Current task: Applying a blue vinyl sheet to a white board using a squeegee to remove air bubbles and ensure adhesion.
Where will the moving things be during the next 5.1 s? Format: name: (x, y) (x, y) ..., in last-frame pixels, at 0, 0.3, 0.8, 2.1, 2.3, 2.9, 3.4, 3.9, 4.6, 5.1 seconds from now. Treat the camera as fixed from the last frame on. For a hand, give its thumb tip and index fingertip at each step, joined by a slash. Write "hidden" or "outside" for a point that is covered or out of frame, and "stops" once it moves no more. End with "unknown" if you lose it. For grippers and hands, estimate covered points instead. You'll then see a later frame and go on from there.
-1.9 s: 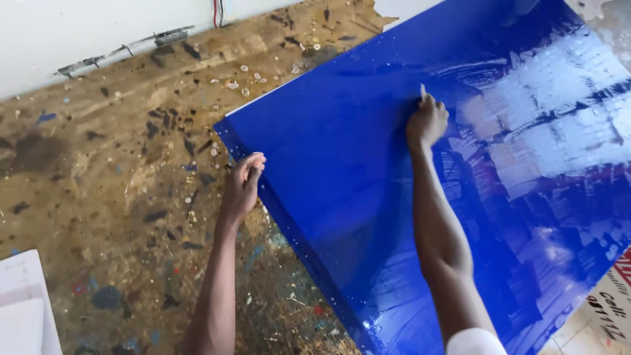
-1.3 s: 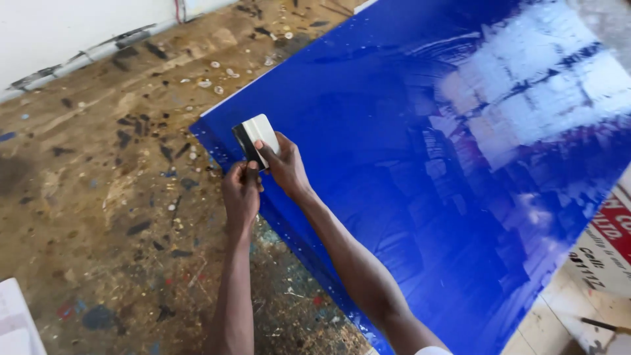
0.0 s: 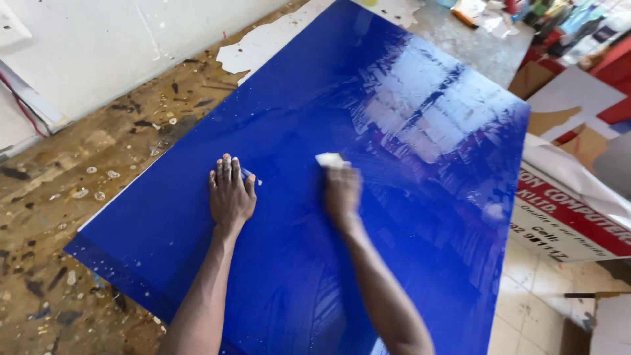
white squeegee with black felt edge: (330, 161) (286, 141) (227, 117) (313, 95) (181, 113) (139, 144) (172, 140) (328, 137) (186, 124) (301, 207)
left hand: (252, 176)/(235, 160) (241, 166)/(228, 151) (241, 164)/(225, 151) (242, 153)/(229, 141) (236, 164)/(232, 150) (154, 179)/(138, 162) (132, 178)/(110, 168) (123, 177)/(125, 168) outside (282, 240)/(289, 245)
right hand: (336, 182)/(335, 166) (291, 149)/(282, 135) (239, 131)/(240, 118) (316, 108)/(316, 105) (190, 122)/(193, 115) (141, 155)/(151, 153) (185, 161)/(191, 145) (330, 145)/(331, 143) (201, 131)/(210, 120) (302, 214)/(306, 194)

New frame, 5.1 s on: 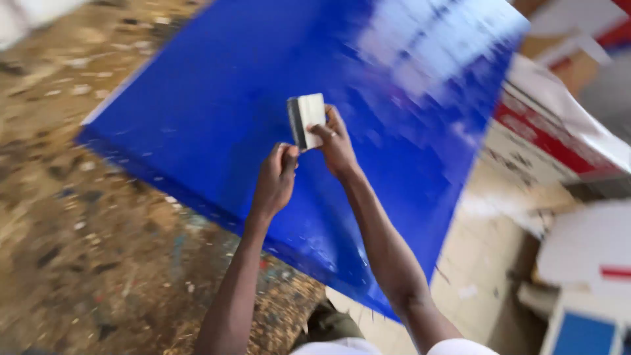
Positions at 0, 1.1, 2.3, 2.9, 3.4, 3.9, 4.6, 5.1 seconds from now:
white squeegee with black felt edge: (308, 121) (610, 216) (462, 120) (437, 111) (417, 115) (449, 124) (442, 59) outside
board covered in blue vinyl: (320, 108) (320, 108) (336, 110) (309, 83) (289, 83) (296, 107) stops
left hand: (292, 147)/(298, 154) (529, 166)/(522, 144) (423, 164)/(404, 168) (409, 153)/(391, 151) (399, 159)/(393, 157) (459, 127)/(461, 133) (413, 74)/(407, 71) (418, 36)/(397, 41)
right hand: (308, 128)/(312, 109) (610, 213)/(609, 212) (465, 117)/(459, 111) (439, 107)/(435, 101) (417, 112)/(415, 106) (451, 119)/(442, 119) (445, 62)/(439, 61) outside

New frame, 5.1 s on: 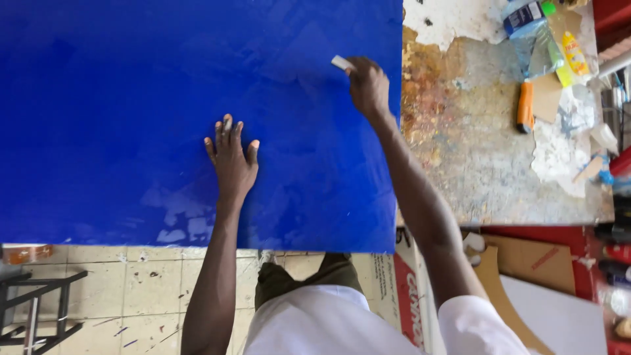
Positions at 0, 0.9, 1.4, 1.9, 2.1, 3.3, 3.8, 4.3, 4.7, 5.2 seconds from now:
white squeegee with black felt edge: (344, 65) (341, 126) (339, 155) (344, 158) (351, 203) (355, 253) (327, 203) (341, 11) (292, 192) (273, 206)
left hand: (256, 140)/(242, 123) (305, 204)/(286, 198) (320, 241)/(311, 231) (338, 242)/(331, 225) (337, 244)/(331, 225) (335, 257)/(346, 228) (303, 260)/(295, 268) (278, 175)/(252, 169) (240, 167)/(223, 154) (235, 172)/(226, 155)
right hand: (345, 63)/(345, 58) (374, 9)/(370, 8) (359, 153)/(352, 156) (378, 145)/(368, 137) (367, 195)/(355, 198) (371, 240)/(361, 246) (346, 190)/(337, 184) (353, 25)/(345, 21) (313, 178)/(306, 179) (291, 193)/(285, 193)

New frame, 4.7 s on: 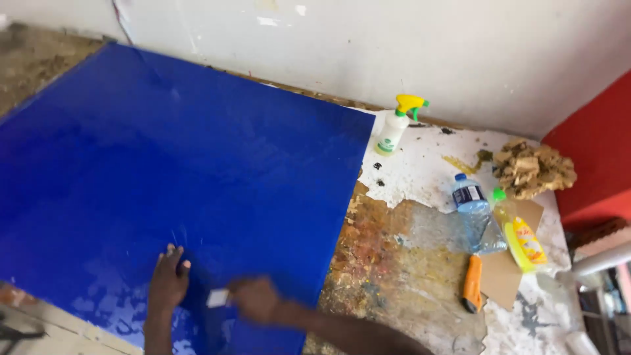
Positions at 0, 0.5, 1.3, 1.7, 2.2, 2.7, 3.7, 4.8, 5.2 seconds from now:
white squeegee with black felt edge: (220, 298) (196, 307) (165, 342) (272, 150) (189, 270) (142, 284) (240, 181) (123, 234) (211, 174)
left hand: (190, 261)/(185, 246) (186, 264)/(185, 247) (164, 262)/(162, 246) (163, 271)/(157, 251) (137, 266)/(134, 249) (133, 249)/(134, 233) (116, 242)/(116, 224) (79, 224)/(80, 210) (81, 230)/(84, 215)
right hand: (246, 291)/(240, 290) (219, 299)/(215, 297) (190, 335)/(183, 330) (280, 163)/(278, 158) (205, 267)/(199, 266) (162, 275)/(155, 277) (243, 190)/(243, 187) (146, 228)/(141, 221) (214, 182)/(214, 178)

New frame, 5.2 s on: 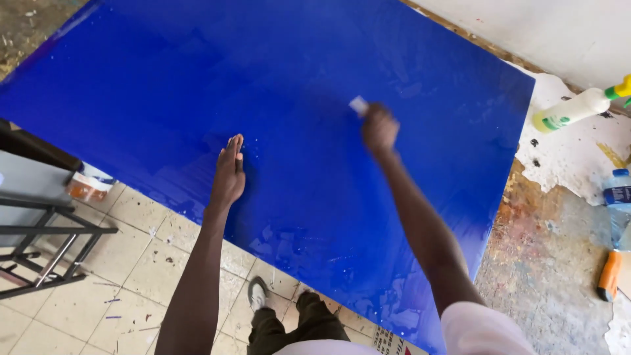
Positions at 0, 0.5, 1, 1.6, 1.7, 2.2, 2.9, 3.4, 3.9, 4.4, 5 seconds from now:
white squeegee with black felt edge: (360, 106) (280, 203) (266, 215) (259, 123) (231, 184) (341, 83) (329, 52) (236, 137) (205, 184) (282, 36) (271, 49)
left hand: (240, 152)/(236, 134) (243, 150)/(244, 130) (243, 146)/(242, 126) (204, 120)/(207, 104) (207, 125)/(207, 107) (207, 140)/(205, 122) (191, 128)/(189, 109) (174, 116)/(172, 98) (164, 116)/(163, 97) (154, 109)/(157, 90) (133, 97)/(131, 77)
right hand: (363, 116)/(362, 112) (298, 197)/(291, 193) (282, 214)/(273, 209) (271, 127)/(269, 126) (243, 180)/(241, 181) (346, 96)/(346, 92) (329, 70)/(329, 61) (259, 141)/(254, 138) (223, 181)/(211, 175) (291, 57)/(288, 48) (275, 65)/(276, 57)

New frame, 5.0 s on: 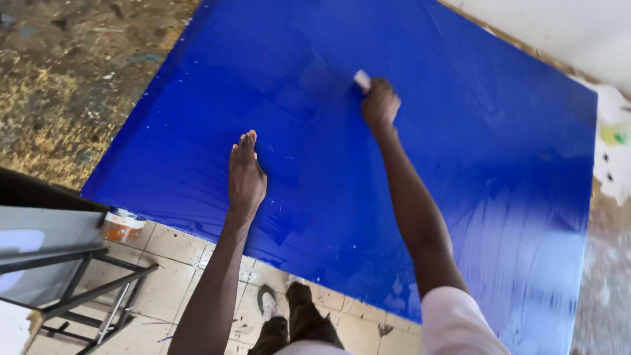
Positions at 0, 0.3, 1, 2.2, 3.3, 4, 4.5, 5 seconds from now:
white squeegee with black felt edge: (363, 82) (278, 191) (326, 235) (260, 64) (231, 174) (281, 159) (302, 146) (301, 150)
left hand: (254, 157)/(252, 137) (237, 154)/(233, 133) (236, 163)/(233, 139) (178, 146)/(171, 127) (172, 146)/(168, 130) (214, 154)/(208, 131) (184, 140)/(178, 126) (184, 140)/(178, 125)
right hand: (366, 98)/(369, 90) (300, 180)/(294, 173) (348, 231)/(339, 224) (282, 83)/(277, 73) (232, 186)/(244, 172) (263, 158)/(276, 168) (293, 141)/(305, 142) (292, 144)/(304, 145)

